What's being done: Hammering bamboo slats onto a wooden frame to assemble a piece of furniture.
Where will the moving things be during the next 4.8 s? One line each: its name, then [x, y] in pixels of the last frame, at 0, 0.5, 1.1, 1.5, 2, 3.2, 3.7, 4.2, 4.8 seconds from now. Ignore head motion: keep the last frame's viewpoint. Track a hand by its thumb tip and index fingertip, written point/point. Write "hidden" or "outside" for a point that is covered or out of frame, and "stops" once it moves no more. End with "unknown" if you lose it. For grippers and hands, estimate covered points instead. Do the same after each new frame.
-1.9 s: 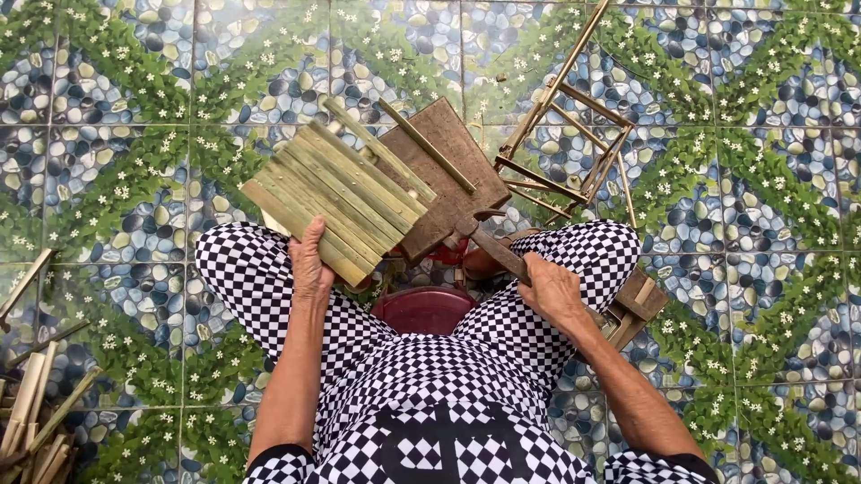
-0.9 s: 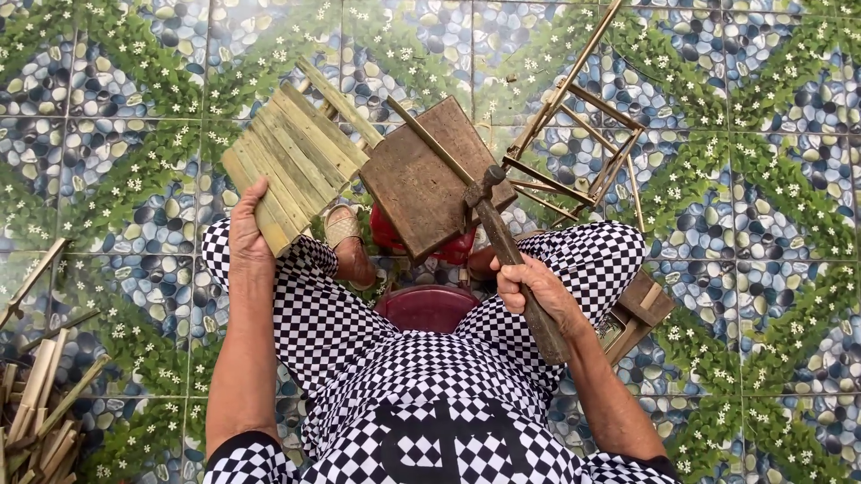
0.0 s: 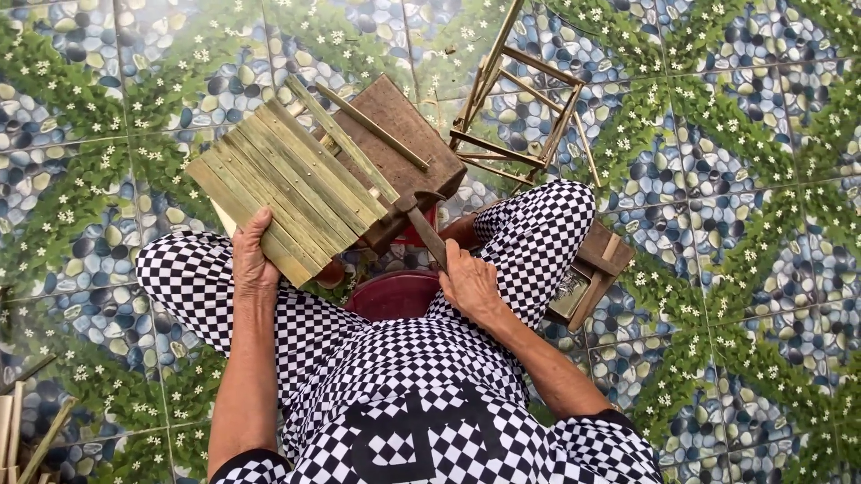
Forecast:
bamboo slat panel: [288, 188] [288, 188] [280, 202] [268, 199] [271, 203] [311, 197] [322, 200] stops
claw hammer with wooden handle: [433, 242] [451, 252] [451, 252] [451, 252] [451, 252] [481, 235] [450, 191] [442, 179] [413, 186]
dark flat metal bar: hidden hidden [621, 231] [474, 137] [354, 156] [382, 169] stops
left hand: [267, 209]/[258, 205] [265, 208]/[256, 206] [256, 218]/[248, 217] [249, 222]/[237, 217] [252, 224]/[239, 218] [291, 211]/[281, 212] [301, 213]/[290, 215] [305, 221]/[296, 224] [305, 217]/[295, 222]
right hand: [443, 276]/[449, 258] [617, 224]/[625, 217] [618, 243]/[628, 251] [472, 155]/[483, 133] [367, 164]/[371, 146] [477, 283]/[495, 264] [444, 226]/[438, 215] [431, 206]/[448, 190] [428, 211]/[421, 178]

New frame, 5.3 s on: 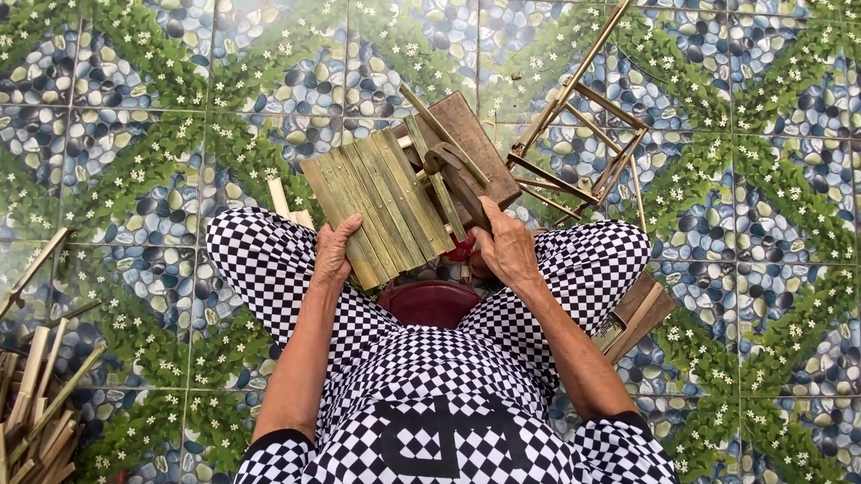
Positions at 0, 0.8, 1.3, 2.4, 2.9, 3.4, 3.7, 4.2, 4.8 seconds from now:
bamboo slat panel: [378, 207] [373, 202] [365, 204] [357, 196] [341, 196] [350, 199] [360, 193] [380, 188] [379, 191]
claw hammer with wooden handle: [471, 202] [504, 218] [497, 269] [502, 277] stops
loose bamboo slat: [444, 134] [444, 134] [444, 134] [444, 134] [444, 134] [443, 133] [458, 94] [433, 117] [448, 121]
dark flat metal bar: [448, 181] [448, 181] [448, 181] [436, 145] hidden hidden hidden hidden hidden
left hand: [362, 212]/[350, 216] [350, 211]/[341, 212] [340, 216]/[335, 213] [332, 216]/[328, 211] [320, 217]/[314, 214] [326, 217]/[318, 220] [341, 207]/[333, 208] [358, 199]/[349, 201] [365, 199]/[352, 197]
right hand: [476, 231]/[476, 201] [503, 244]/[509, 224] [481, 276]/[486, 268] [451, 172]/[461, 158] [486, 150]/[482, 143] [472, 169]/[475, 169] [479, 145]/[480, 148] [452, 163]/[449, 155] [465, 155]/[472, 157]

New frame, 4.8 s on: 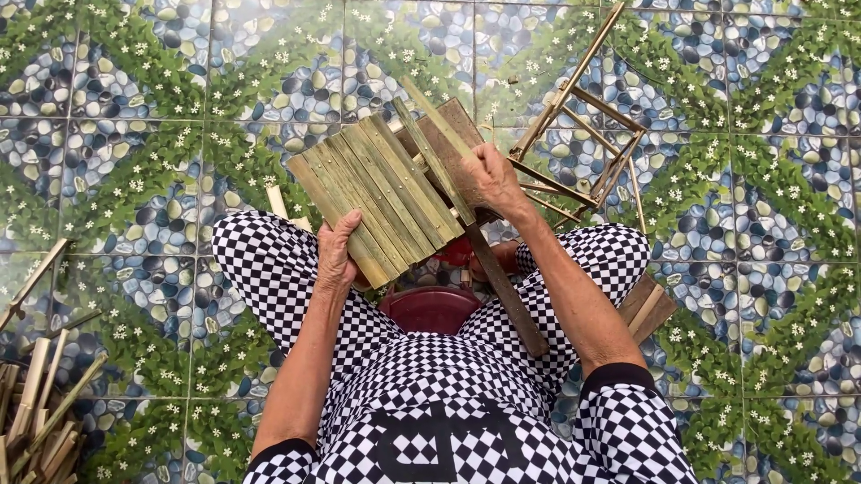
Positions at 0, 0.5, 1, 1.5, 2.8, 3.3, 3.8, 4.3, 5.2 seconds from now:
bamboo slat panel: [378, 198] [377, 199] [382, 192] [383, 206] [390, 196] [386, 195] [387, 196] [394, 203] [397, 211]
loose bamboo slat: [445, 128] [441, 137] [449, 134] [449, 118] [444, 171] [436, 166] [437, 166] [447, 175] [452, 191]
left hand: [363, 206]/[350, 204] [358, 208]/[346, 206] [370, 204]/[355, 206] [373, 211]/[357, 214] [371, 209]/[358, 210] [360, 211]/[347, 212] [361, 214]/[349, 213] [365, 222]/[353, 219] [374, 233]/[361, 228]
right hand: [463, 160]/[470, 162] [452, 188]/[465, 174] [451, 184]/[469, 180] [475, 172]/[470, 180] [459, 209]/[477, 199] [483, 202]/[495, 195] [472, 216]/[478, 218] [470, 194]/[476, 188] [454, 198]/[460, 182]

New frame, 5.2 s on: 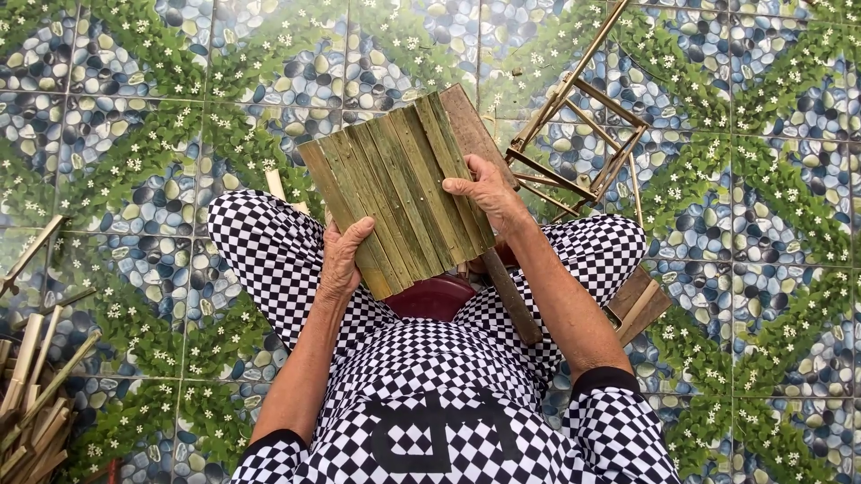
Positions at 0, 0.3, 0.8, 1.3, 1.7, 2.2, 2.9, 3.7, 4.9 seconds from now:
bamboo slat panel: [396, 195] [398, 200] [404, 212] [404, 209] [404, 211] [408, 214] [408, 217] [396, 206] [392, 208]
loose bamboo slat: [451, 175] [452, 182] [458, 196] [459, 192] [458, 194] [462, 201] [461, 205] [452, 185] [464, 178]
right hand: [453, 184]/[460, 168] [451, 156]/[466, 137] [430, 130]/[430, 105] [437, 136]/[449, 90] [436, 150]/[456, 85] [440, 162]/[441, 107] [439, 172]/[440, 119] [450, 191]/[467, 159] [463, 186]/[457, 186]

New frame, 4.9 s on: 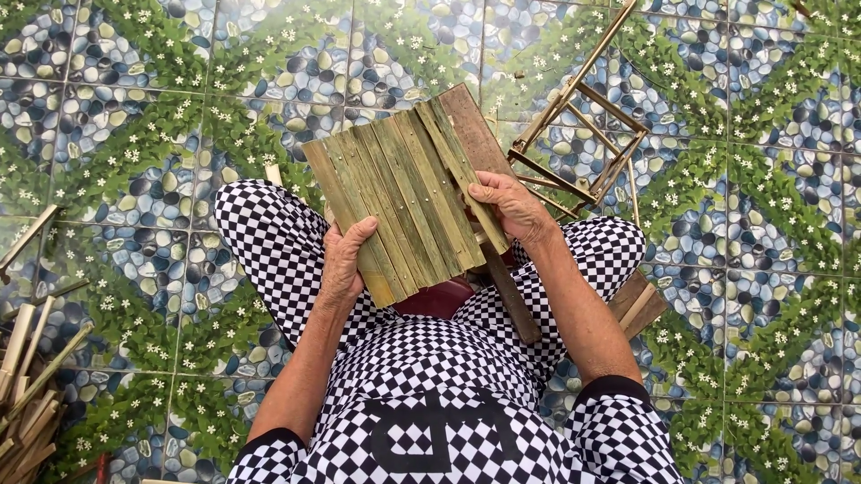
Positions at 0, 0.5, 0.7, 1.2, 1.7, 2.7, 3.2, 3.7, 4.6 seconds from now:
bamboo slat panel: [396, 206] [395, 208] [396, 208] [397, 209] [401, 213] [400, 202] [405, 204] [383, 125] [417, 193]
loose bamboo slat: [468, 177] [467, 177] [467, 179] [460, 182] [456, 188] [457, 177] [462, 178] [446, 101] [449, 158]
left hand: [373, 216]/[361, 214] [373, 217]/[361, 213] [374, 218]/[360, 215] [373, 220]/[358, 218] [375, 226]/[361, 221] [375, 221]/[362, 222] [375, 223]/[364, 223] [351, 146]/[340, 143] [391, 221]/[387, 214]
right hand: [466, 186]/[460, 185] [466, 186]/[459, 183] [465, 187]/[459, 180] [456, 190]/[457, 177] [451, 186]/[459, 182] [459, 188]/[457, 171] [444, 190]/[454, 177] [440, 116]/[447, 102] [443, 167]/[444, 148]

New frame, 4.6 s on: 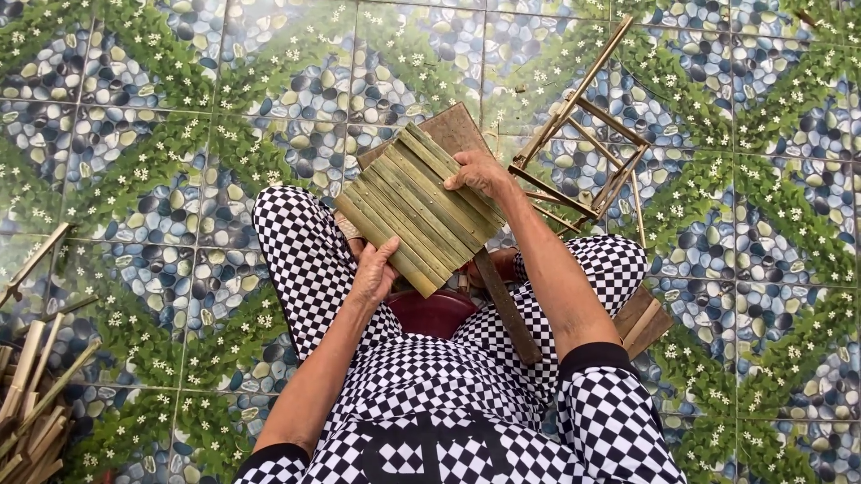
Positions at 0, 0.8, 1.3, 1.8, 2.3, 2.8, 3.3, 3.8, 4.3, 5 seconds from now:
claw hammer with wooden handle: [498, 292] [498, 292] [498, 292] [498, 292] [498, 292] [498, 292] [498, 292] [500, 286] [503, 289] [572, 266]
left hand: [396, 238]/[392, 230] [405, 241]/[393, 235] [428, 240]/[420, 208] [447, 167]/[455, 142] [453, 170]/[452, 144] [453, 177]/[449, 164] [453, 183]/[450, 168] [495, 235]/[449, 163] [503, 246]/[459, 166] [498, 221]/[467, 170]
right hand: [447, 183]/[448, 165] [446, 186]/[445, 162] [447, 188]/[448, 167] [445, 189]/[449, 174] [447, 187]/[453, 170] [449, 189]/[456, 170] [506, 253]/[521, 245] [496, 312]/[504, 289] [502, 316]/[508, 291] [563, 316]/[584, 303]

